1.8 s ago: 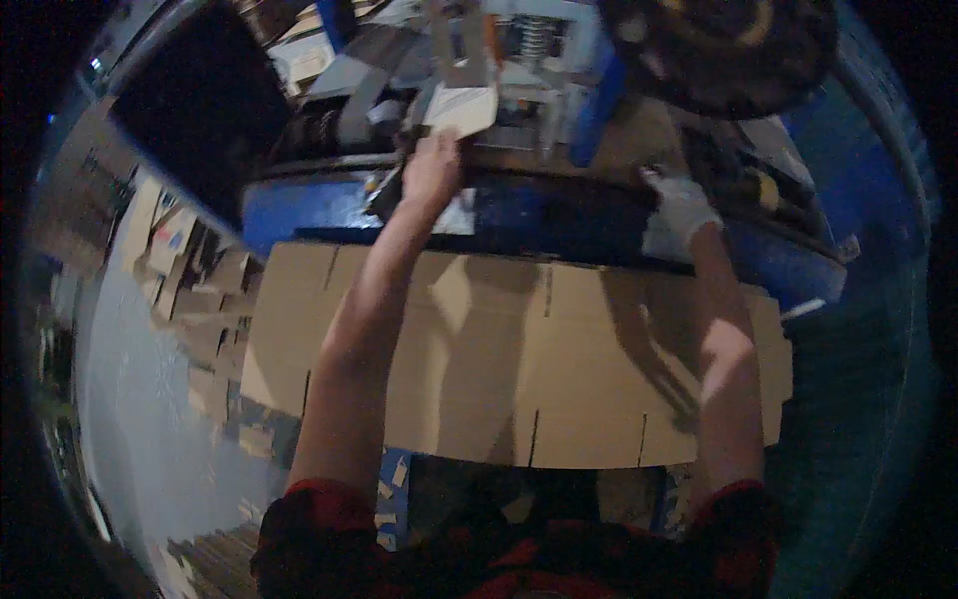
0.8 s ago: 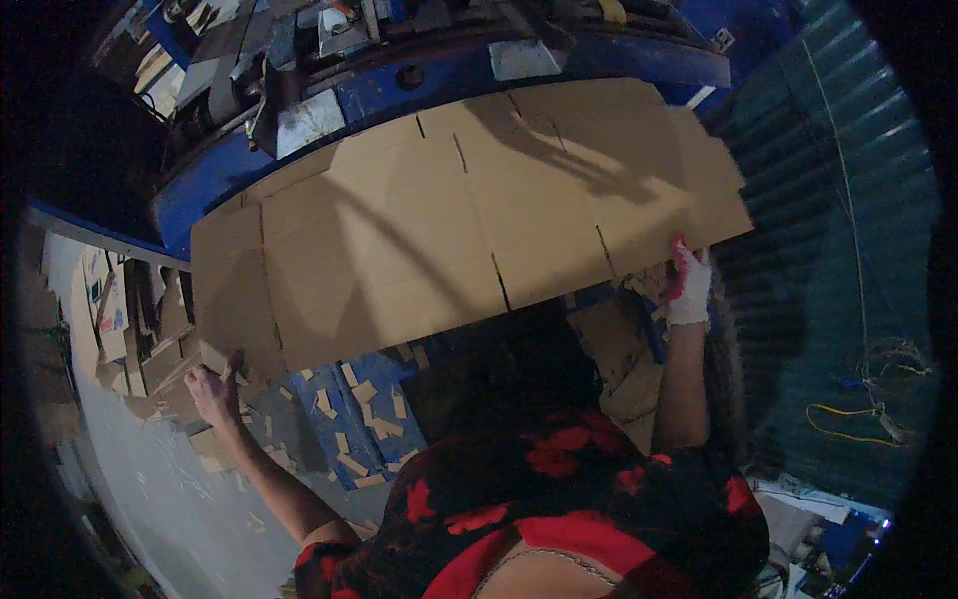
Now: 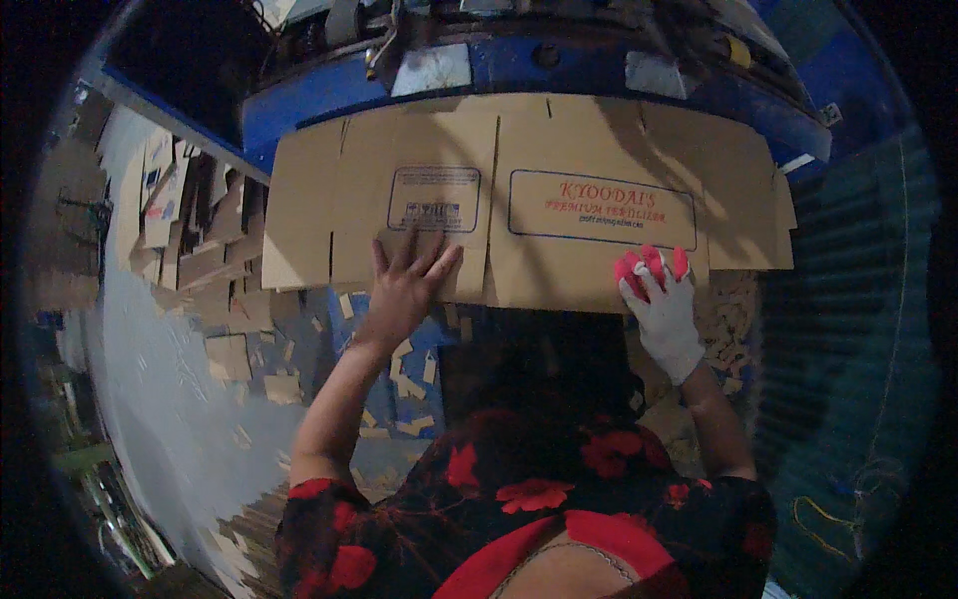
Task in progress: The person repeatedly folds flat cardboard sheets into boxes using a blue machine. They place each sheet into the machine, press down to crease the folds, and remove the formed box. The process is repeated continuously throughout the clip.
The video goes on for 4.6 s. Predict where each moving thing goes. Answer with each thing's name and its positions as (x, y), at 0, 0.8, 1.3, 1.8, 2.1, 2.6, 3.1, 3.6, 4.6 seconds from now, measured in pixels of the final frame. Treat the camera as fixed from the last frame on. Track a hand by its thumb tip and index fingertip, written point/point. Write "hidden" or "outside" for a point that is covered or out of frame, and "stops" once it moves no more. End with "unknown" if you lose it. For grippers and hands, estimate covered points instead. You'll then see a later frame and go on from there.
printed cardboard box sheet: (531, 214) (543, 46) hidden hidden hidden hidden hidden hidden hidden
printed cardboard box sheet: (311, 210) (311, 210) (311, 210) (553, 207) (577, 186) (567, 173) (525, 198) (557, 131) hidden
printed cardboard box sheet: hidden hidden hidden hidden hidden hidden (306, 203) (306, 203) (557, 194)
left hand: (427, 280)/(454, 245) (428, 64)/(439, 37) (291, 198)/(268, 191) (273, 254)/(258, 266) (247, 260)/(239, 271) (248, 279)/(264, 251) (373, 299)/(354, 262) (410, 192)/(411, 147) (278, 217)/(254, 208)
right hand: (644, 308)/(624, 281) (626, 85)/(600, 58) (763, 159)/(784, 147) (812, 242)/(818, 253) (782, 259)/(791, 261) (773, 248)/(766, 222) (649, 306)/(640, 273) (655, 223)/(635, 198) (729, 208)/(770, 186)

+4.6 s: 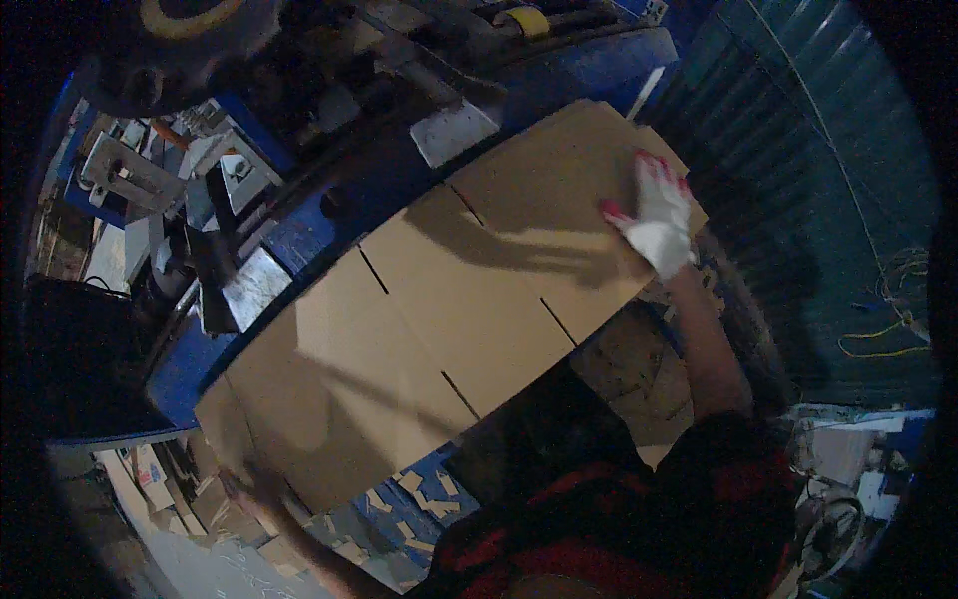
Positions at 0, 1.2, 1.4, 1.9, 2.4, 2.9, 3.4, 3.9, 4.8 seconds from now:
printed cardboard box sheet: (442, 307) (412, 363) (401, 306) (340, 177) hidden hidden hidden hidden hidden
printed cardboard box sheet: hidden (251, 457) (251, 457) (251, 457) (251, 457) (392, 376) (375, 439) (387, 358) (356, 207)
left hand: (240, 463)/(218, 466) (323, 500)/(296, 477) (319, 445)/(286, 415) (258, 281)/(246, 251) (257, 419)/(227, 417) (291, 482)/(267, 495) (309, 477)/(282, 465) (337, 445)/(301, 423) (286, 342)/(266, 308)
right hand: (613, 206)/(643, 152) (554, 376)/(520, 369) (544, 323)/(517, 312) (447, 164)/(413, 155) (588, 177)/(601, 123) (719, 235)/(723, 225) (666, 382)/(682, 279) (538, 336)/(499, 327) (473, 206)/(433, 202)

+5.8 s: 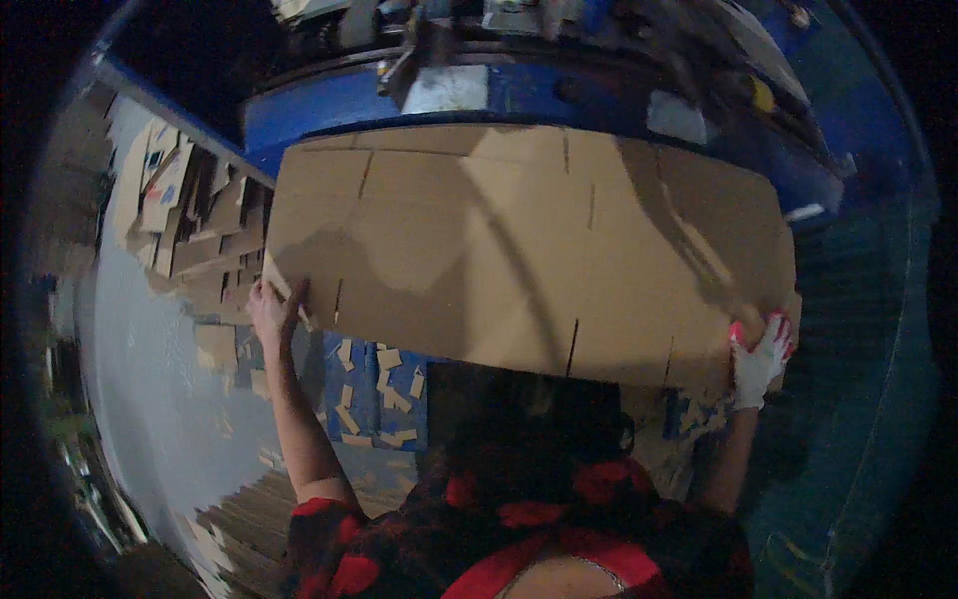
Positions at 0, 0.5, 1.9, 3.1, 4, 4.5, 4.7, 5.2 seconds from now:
printed cardboard box sheet: (539, 247) (594, 270) (540, 257) (524, 251) (551, 245) (589, 142) (595, 137) (562, 42)
left hand: (301, 284)/(266, 280) (275, 305)/(254, 278) (486, 266)/(493, 230) (457, 284)/(446, 238) (438, 342)/(433, 278) (430, 214)/(447, 178) (439, 206)/(453, 168) (478, 51)/(470, 28)
right hand: (740, 328)/(783, 314) (790, 352)/(803, 336) (682, 257)/(695, 236) (683, 250)/(698, 229) (651, 342)/(641, 313) (678, 227)/(667, 196) (676, 228)/(664, 197) (662, 87)/(647, 59)

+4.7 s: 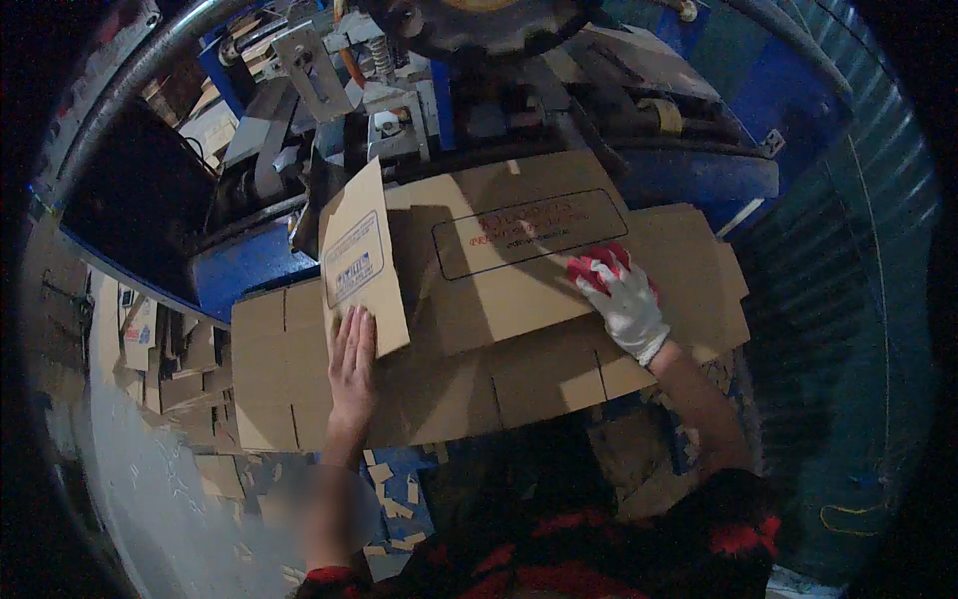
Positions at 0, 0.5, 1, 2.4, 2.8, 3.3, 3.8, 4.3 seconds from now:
printed cardboard box sheet: (479, 252) (447, 150) hidden hidden hidden hidden hidden hidden
printed cardboard box sheet: (486, 382) (486, 382) (446, 359) (421, 399) (436, 376) (453, 372) (470, 223) (510, 98)
left hand: (365, 347)/(366, 312) (374, 179)/(362, 157) (278, 405)/(251, 402) (278, 444)/(268, 425) (371, 448)/(365, 414) (351, 424)/(351, 388) (362, 300)/(363, 265) (335, 263)/(332, 230)
right hand: (597, 300)/(576, 276) (556, 156)/(535, 132) (671, 344)/(701, 307) (597, 422)/(616, 388) (560, 421)/(539, 401) (570, 415)/(554, 392) (555, 278)/(536, 256) (564, 207)/(559, 175)

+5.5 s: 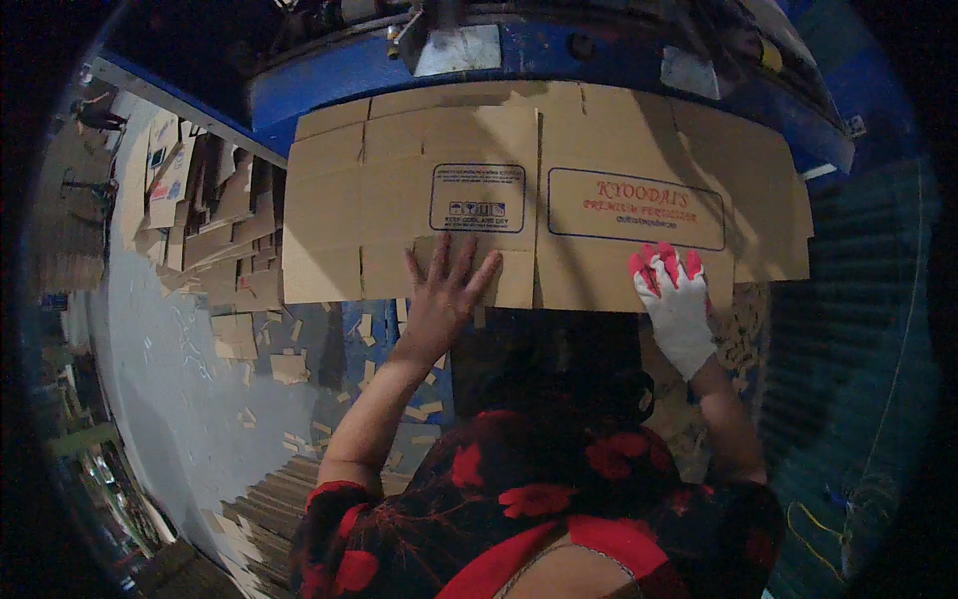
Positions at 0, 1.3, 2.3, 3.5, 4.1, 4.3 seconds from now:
printed cardboard box sheet: (569, 207) (569, 208) (556, 209) (569, 201) (577, 119) (573, 99)
left hand: (466, 291)/(492, 253) (537, 212)/(530, 172) (518, 222)/(519, 185) (481, 314)/(469, 239) (428, 177)/(450, 136) (444, 146)/(461, 112)
right hand: (670, 276)/(656, 256) (654, 250)/(661, 201) (666, 218)/(693, 182) (680, 300)/(668, 272) (689, 208)/(679, 181) (674, 171)/(665, 149)

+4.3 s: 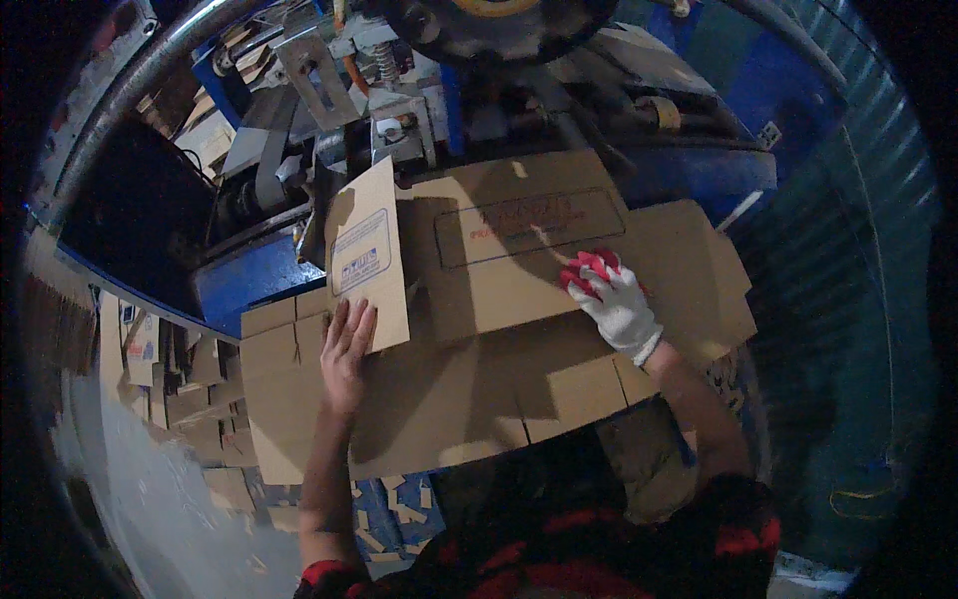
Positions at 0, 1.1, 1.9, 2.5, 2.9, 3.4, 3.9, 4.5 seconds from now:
printed cardboard box sheet: (494, 386) (456, 370) (477, 374) (500, 382) (483, 379) (466, 372) (466, 379) (473, 379)
left hand: (363, 340)/(368, 308) (313, 447)/(280, 447) (407, 463)/(417, 430) (391, 466)/(406, 434) (410, 474)/(414, 436) (470, 407)/(459, 376) (462, 405)/(449, 376) (457, 411)/(441, 376)
right hand: (583, 299)/(568, 282) (690, 359)/(692, 330) (576, 418)/(575, 398) (605, 352)/(616, 321) (615, 337)/(623, 307) (551, 363)/(544, 322) (551, 364)/(546, 324) (541, 383)/(540, 333)

